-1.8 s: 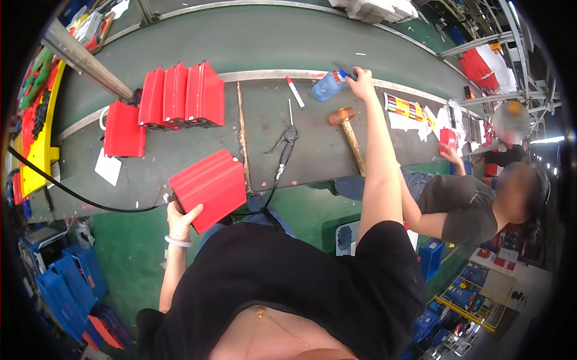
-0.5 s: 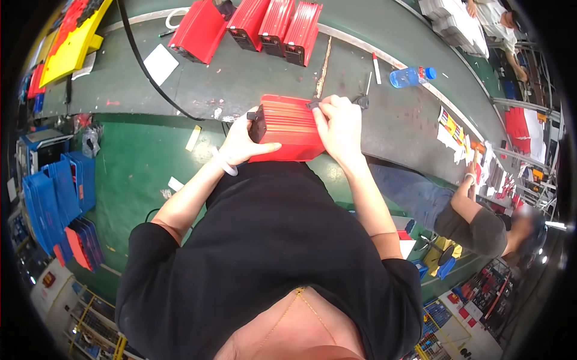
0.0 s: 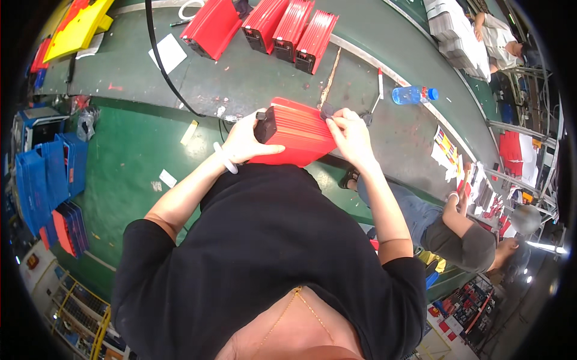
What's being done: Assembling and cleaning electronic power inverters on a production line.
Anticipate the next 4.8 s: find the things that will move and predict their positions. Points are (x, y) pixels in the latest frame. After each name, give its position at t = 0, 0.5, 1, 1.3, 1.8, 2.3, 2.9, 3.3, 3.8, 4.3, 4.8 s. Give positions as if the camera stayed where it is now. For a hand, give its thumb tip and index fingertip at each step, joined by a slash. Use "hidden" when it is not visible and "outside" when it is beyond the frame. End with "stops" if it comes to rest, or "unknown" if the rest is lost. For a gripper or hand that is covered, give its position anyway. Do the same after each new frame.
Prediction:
dark gray cloth: (328, 114) (369, 77) (312, 105) (345, 131) (346, 128) (340, 132) (340, 136) (307, 118) (311, 133) (314, 120) (308, 113)
left hand: (280, 149)/(278, 111) (283, 149)/(280, 112) (283, 149)/(283, 116) (277, 150)/(279, 116) (277, 152)/(279, 115) (282, 157)/(282, 120) (288, 162)/(290, 121) (294, 158)/(292, 124) (294, 156)/(293, 123) (289, 149)/(284, 118) (285, 140)/(282, 113)
right hand: (327, 121)/(330, 122) (398, 89)/(391, 84) (327, 125)/(324, 121) (356, 141)/(351, 136) (349, 132)/(348, 125) (337, 145)/(339, 136) (332, 149)/(334, 141) (304, 137)/(303, 125) (308, 148)/(308, 136) (301, 145)/(304, 135) (295, 146)/(301, 138)

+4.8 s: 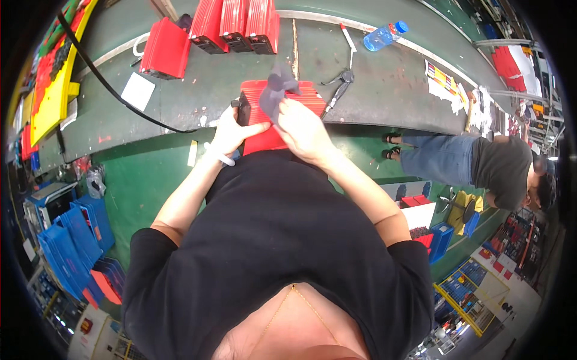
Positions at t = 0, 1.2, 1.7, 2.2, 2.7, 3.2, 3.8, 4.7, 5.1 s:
red power inverter: (278, 115) (275, 117) (278, 67) (284, 49) (275, 39) (271, 38) (265, 37) (272, 15) (274, 20)
dark gray cloth: (278, 90) (308, 97) (254, 86) (255, 55) (308, 35) (311, 17) (352, 35) (273, 75) (334, 28)
left hand: (266, 124)/(256, 101) (257, 116)/(255, 100) (243, 72)/(245, 65) (247, 56)/(250, 49) (237, 37)/(242, 33) (237, 38)/(241, 31) (211, 40)/(243, 35) (222, 16)/(248, 15) (218, 18)/(248, 17)
right hand: (278, 126)/(279, 116) (306, 105)/(304, 96) (266, 113)/(262, 100) (258, 87)/(261, 79) (277, 79)/(288, 64) (298, 40)/(304, 31) (352, 41)/(352, 28) (267, 112)/(260, 107) (332, 42)/(335, 38)

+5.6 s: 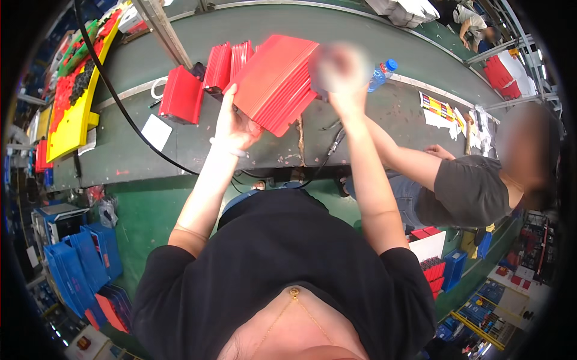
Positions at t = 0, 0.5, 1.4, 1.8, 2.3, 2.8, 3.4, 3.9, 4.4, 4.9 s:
red power inverter: (277, 84) (266, 82) (249, 92) (256, 104) (250, 112) (256, 110) (262, 109) (261, 107) (261, 111) (281, 101)
dark gray cloth: hidden hidden (328, 116) (309, 85) (312, 92) (297, 91) (299, 85) (316, 102) (317, 90) hidden
left hand: (233, 83)/(259, 82) (226, 85)/(250, 82) (206, 101)/(233, 83) (208, 109)/(236, 90) (198, 114)/(228, 91) (204, 109)/(233, 90) (212, 109)/(240, 99) (210, 106)/(237, 97) (211, 102)/(237, 93) (230, 82)/(251, 83)
right hand: (327, 59)/(333, 51) (305, 57)/(303, 50) (343, 96)/(340, 89) (307, 85)/(307, 71) (307, 95)/(307, 85) (300, 98)/(299, 88) (299, 90)/(301, 80) (312, 104)/(312, 94) (314, 94)/(314, 87) (327, 82)/(313, 84)

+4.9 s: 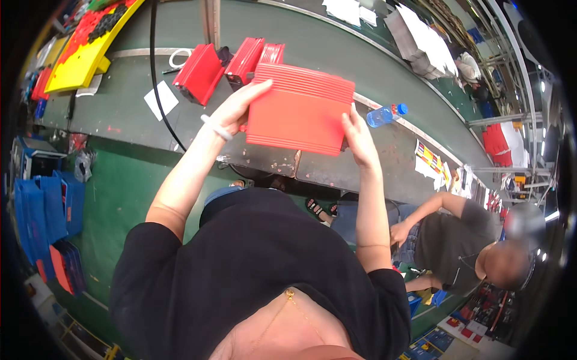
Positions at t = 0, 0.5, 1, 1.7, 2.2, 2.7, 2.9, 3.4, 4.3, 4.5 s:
red power inverter: (299, 110) (316, 131) (312, 132) (272, 163) (269, 178) (269, 174) (274, 176) (272, 174) (279, 172) (280, 170)
dark gray cloth: hidden hidden hidden (321, 217) (298, 163) (302, 161) (309, 173) (305, 162) (306, 169) (309, 160)
left hand: (261, 75)/(276, 84) (290, 81)/(300, 107) (279, 125)/(293, 114) (267, 169)/(263, 129) (274, 188)/(274, 142) (277, 185)/(274, 137) (282, 192)/(280, 140) (279, 185)/(274, 135) (286, 185)/(282, 136) (287, 184)/(282, 137)
right hand: (347, 106)/(332, 104) (342, 136)/(322, 128) (343, 146)/(323, 134) (318, 204)/(324, 187) (297, 163)/(297, 156) (297, 160)/(297, 153) (304, 170)/(304, 162) (300, 158)/(304, 153) stops

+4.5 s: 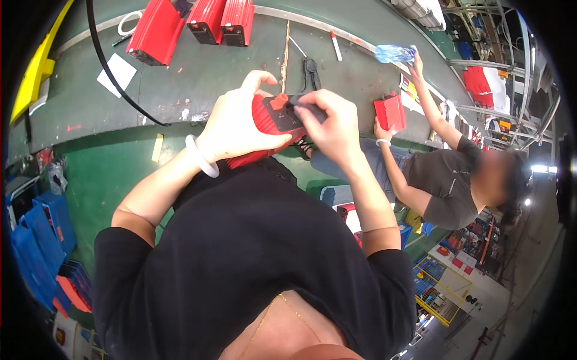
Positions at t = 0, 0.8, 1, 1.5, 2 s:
red power inverter: (276, 122) (277, 119) (282, 121) (296, 127) (298, 127)
dark gray cloth: (307, 106) (305, 99) (302, 107) (334, 113) (353, 106)
left hand: (286, 137)/(272, 84) (285, 131)/(271, 79) (291, 141)/(280, 84) (297, 148)/(290, 86) (291, 149)/(285, 87)
right hand: (298, 110)/(301, 103) (306, 108)/(301, 97) (312, 116)/(306, 108) (332, 115)/(325, 105) (348, 108)/(345, 100)

